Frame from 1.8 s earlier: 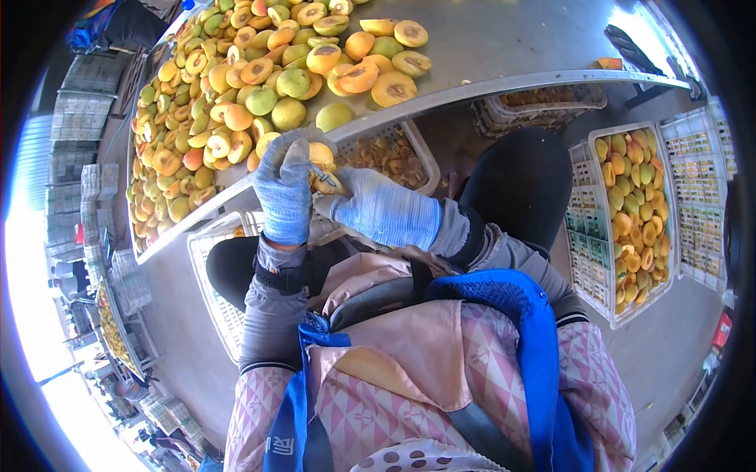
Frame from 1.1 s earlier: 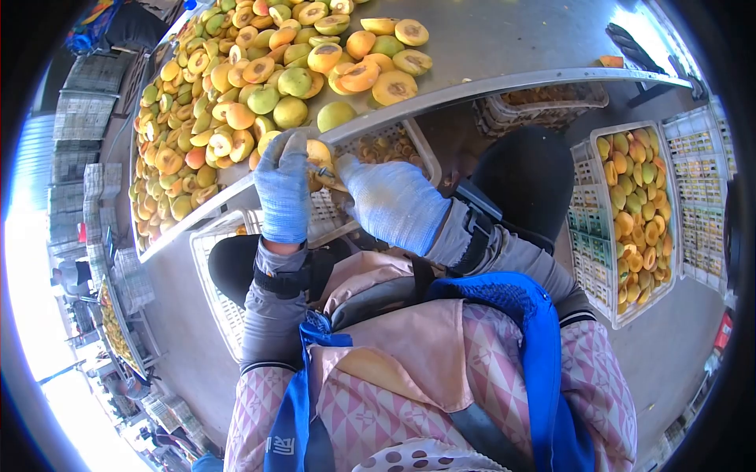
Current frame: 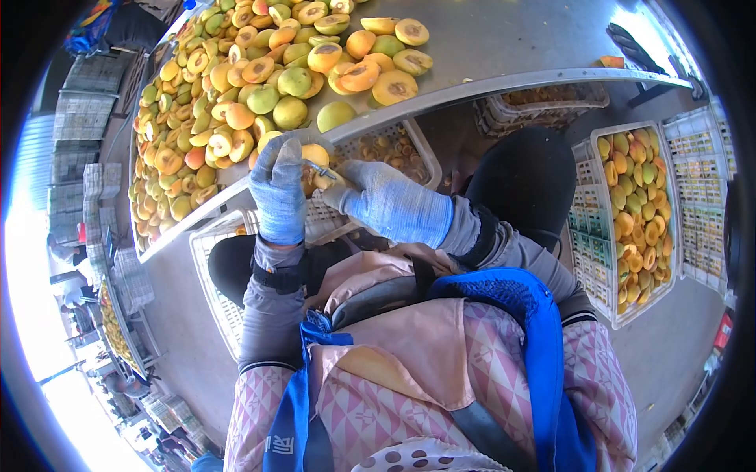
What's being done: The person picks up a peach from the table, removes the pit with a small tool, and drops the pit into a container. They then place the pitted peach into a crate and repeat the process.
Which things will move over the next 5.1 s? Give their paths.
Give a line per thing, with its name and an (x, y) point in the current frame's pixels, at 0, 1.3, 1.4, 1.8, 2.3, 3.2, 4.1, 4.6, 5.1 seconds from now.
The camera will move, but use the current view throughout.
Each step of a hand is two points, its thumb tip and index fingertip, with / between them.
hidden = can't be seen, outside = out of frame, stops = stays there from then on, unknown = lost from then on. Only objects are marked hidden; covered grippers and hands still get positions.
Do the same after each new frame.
small pitting tool with wooden handle: (332, 176) (331, 179) (332, 182) (330, 183) (329, 184) (329, 188) (328, 189) (324, 190) (314, 191)
yellow-orange peach half: (314, 164) (316, 163) (315, 163) (316, 167) (316, 166) (319, 168) (313, 173) (310, 177) (302, 178)
left hand: (291, 143)/(300, 141) (290, 132)/(307, 139) (289, 138)/(306, 143) (298, 143)/(305, 143) (295, 144)/(308, 148) (292, 141)/(312, 146) (296, 150)/(307, 148) (293, 160)/(308, 149) (278, 158)/(294, 148)
right hand: (323, 194)/(325, 189) (335, 209)/(348, 182) (332, 209)/(342, 185) (328, 211)/(324, 191) (329, 211)/(333, 192) (339, 217)/(348, 195) (336, 203)/(339, 183) (329, 211)/(343, 190) (328, 213)/(334, 190)

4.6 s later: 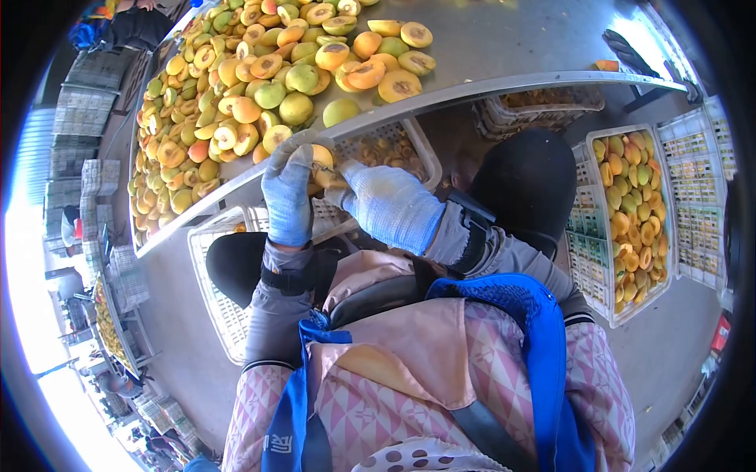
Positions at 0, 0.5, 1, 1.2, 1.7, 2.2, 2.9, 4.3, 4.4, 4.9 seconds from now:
small pitting tool with wooden handle: (331, 178) (321, 179) (318, 175) (316, 175) (299, 183) (323, 180) (350, 152) (325, 163) stops
yellow-orange peach half: (319, 164) (310, 166) (309, 163) (308, 163) (287, 176) (200, 215) hidden hidden hidden hidden
large green-yellow peach half: (341, 113) (341, 113) (341, 113) (341, 113) (341, 113) (341, 113) hidden (300, 153) (300, 153) (311, 154)
left hand: (303, 146)/(317, 137) (288, 145)/(303, 137) (285, 142)/(301, 135) (282, 144)/(302, 137) (258, 159)/(288, 149) (169, 207)/(194, 188) (356, 104)/(335, 97) (265, 138)/(298, 128) (268, 137)/(301, 125) (301, 143)/(300, 125)
right hand: (336, 198)/(349, 179) (334, 201)/(340, 179) (320, 190)/(321, 187) (318, 189)/(320, 186) (301, 187)/(310, 207) (322, 190)/(332, 180) (348, 167)/(364, 147) (323, 188)/(332, 161) (327, 178)/(340, 155) (324, 186)/(341, 169)

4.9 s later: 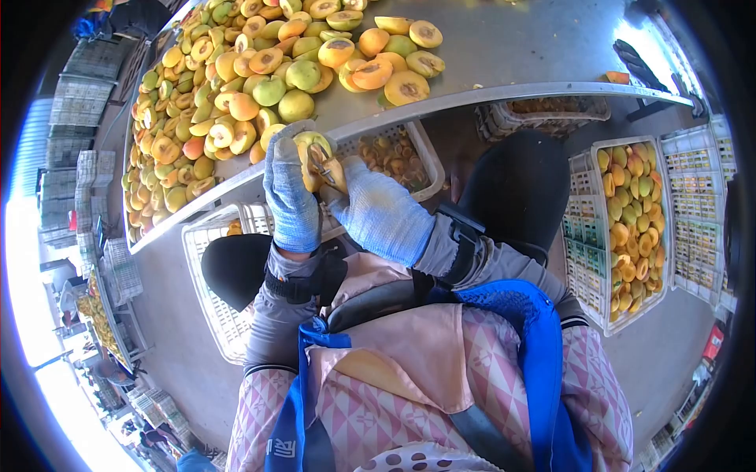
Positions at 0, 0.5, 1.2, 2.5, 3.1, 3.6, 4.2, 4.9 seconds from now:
small pitting tool with wooden handle: (331, 172) (332, 180) (331, 185) (329, 186) (329, 189) (331, 186) stops
large green-yellow peach half: (313, 159) (315, 166) (314, 167) (316, 169) (316, 176) (322, 168) (319, 164) (327, 166)
left hand: (304, 149)/(302, 129) (275, 143)/(304, 134) (280, 133)/(314, 133) (288, 127)/(321, 142) (291, 127)/(332, 151) (297, 134)/(327, 145) (285, 119)/(329, 127) (317, 142)/(325, 141)
right hand: (326, 195)/(344, 177) (327, 205)/(343, 186) (328, 209)/(335, 193) (317, 207)/(312, 214) (320, 211)/(317, 220) (325, 214)/(323, 230) (327, 201)/(320, 213) (349, 209)/(352, 177)

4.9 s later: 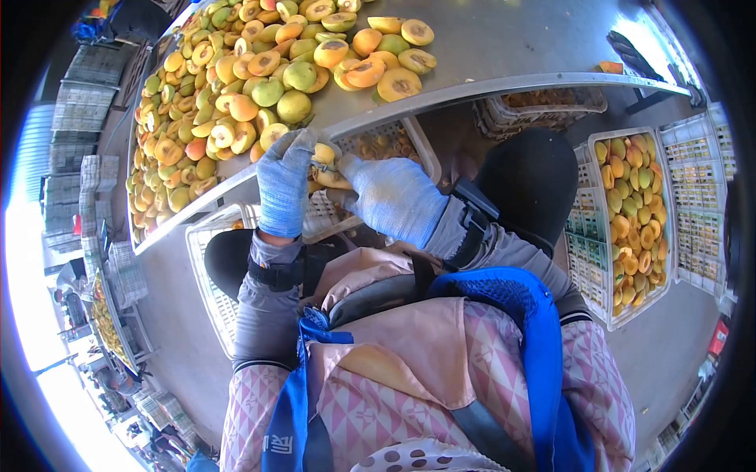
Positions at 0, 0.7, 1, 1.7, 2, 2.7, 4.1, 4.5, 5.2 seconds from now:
small pitting tool with wooden handle: (331, 177) (320, 178) (328, 176) (328, 178) (334, 170) (311, 158) (321, 192) (315, 187) (322, 192)
large green-yellow peach half: (321, 160) (312, 164) (264, 179) hidden hidden hidden hidden hidden hidden
small green-yellow peach half: (273, 136) (273, 136) (273, 136) (273, 136) (281, 129) (278, 153) (300, 184) (291, 179) (305, 184)
left hand: (311, 138)/(320, 137) (277, 138)/(313, 140) (227, 164)/(253, 151) (254, 140)/(239, 143) (287, 133)/(267, 122) (246, 134)/(278, 129) (306, 163)/(308, 161) (256, 152)/(300, 154) (302, 160)/(313, 161)
right hand: (343, 201)/(346, 170) (322, 186)/(324, 206) (324, 182)/(327, 168) (340, 194)/(344, 172) (333, 185)/(350, 166) (309, 177)/(324, 159) (338, 206)/(345, 195) (315, 212)/(325, 184) (339, 210)/(346, 198)

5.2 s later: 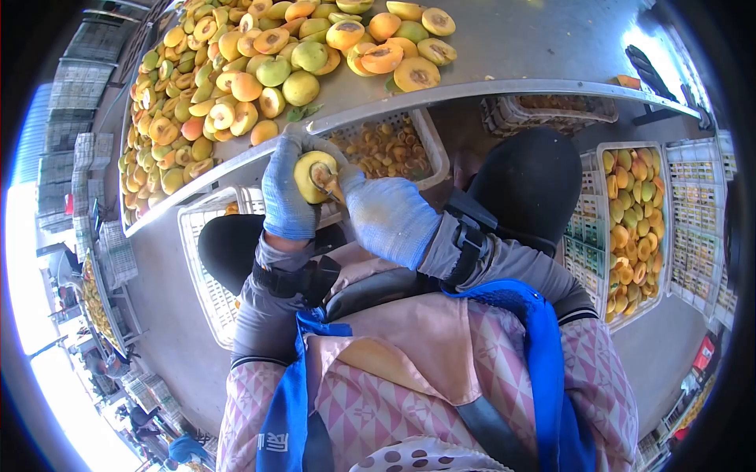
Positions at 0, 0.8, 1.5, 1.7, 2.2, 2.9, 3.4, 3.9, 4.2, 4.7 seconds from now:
small pitting tool with wooden handle: (331, 184) (333, 168) (335, 187) (333, 187) (349, 149) (329, 167) (329, 175) (332, 183) (331, 175) (330, 171)
small green-yellow peach half: (315, 176) (311, 159) (320, 175) (319, 174) (318, 147) (296, 156) (309, 163) (317, 168) (311, 164) (297, 160)
peach pit with yellow flesh: (320, 175) (320, 154) (325, 175) (322, 177) (315, 168) (305, 154) (316, 160) (322, 165) (316, 162) (300, 159)
left hand: (312, 148)/(323, 150) (264, 134)/(321, 133) (298, 145)/(328, 146) (294, 149)/(326, 143) (294, 144)/(317, 114) (261, 129)/(289, 123) (276, 137)/(304, 137) (284, 138)/(310, 144) (274, 129)/(299, 137) (245, 136)/(280, 131)
right hand: (348, 204)/(356, 191) (324, 190)/(333, 169) (352, 208)/(358, 184) (356, 200)/(357, 180) (328, 172)/(344, 144) (322, 192)/(335, 164) (321, 198)/(333, 173) (330, 207)/(335, 172) (347, 192)/(349, 166) (328, 196)/(338, 172)

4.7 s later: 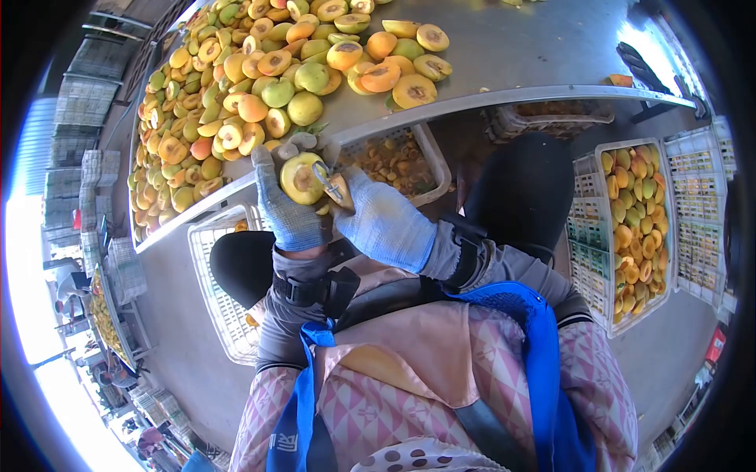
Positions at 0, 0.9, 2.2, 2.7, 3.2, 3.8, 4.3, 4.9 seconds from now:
small pitting tool with wooden handle: (335, 188) (336, 202) (337, 206) (337, 204) (349, 203) (337, 210) (337, 202) (349, 187)
small green-yellow peach half: (304, 178) (320, 187) (321, 191) (324, 190) (320, 185) (319, 197) (318, 189) (176, 241)
peach pit with yellow flesh: (307, 177) (325, 185) (329, 192) (333, 191) hidden hidden (327, 188) (335, 170)
left hand: (254, 156)/(287, 151) (277, 169)/(316, 164) (275, 165)/(321, 163) (286, 159)/(328, 166) (286, 151)/(324, 164) (288, 160)/(329, 178) (285, 153)/(319, 165) (144, 233)/(169, 219)
right hand: (335, 211)/(343, 188) (338, 227)/(347, 202) (346, 227)/(341, 213) (352, 226)/(353, 208) (356, 229)/(356, 207) (335, 235)/(332, 215) (347, 225)/(355, 203) (345, 207)/(358, 183)

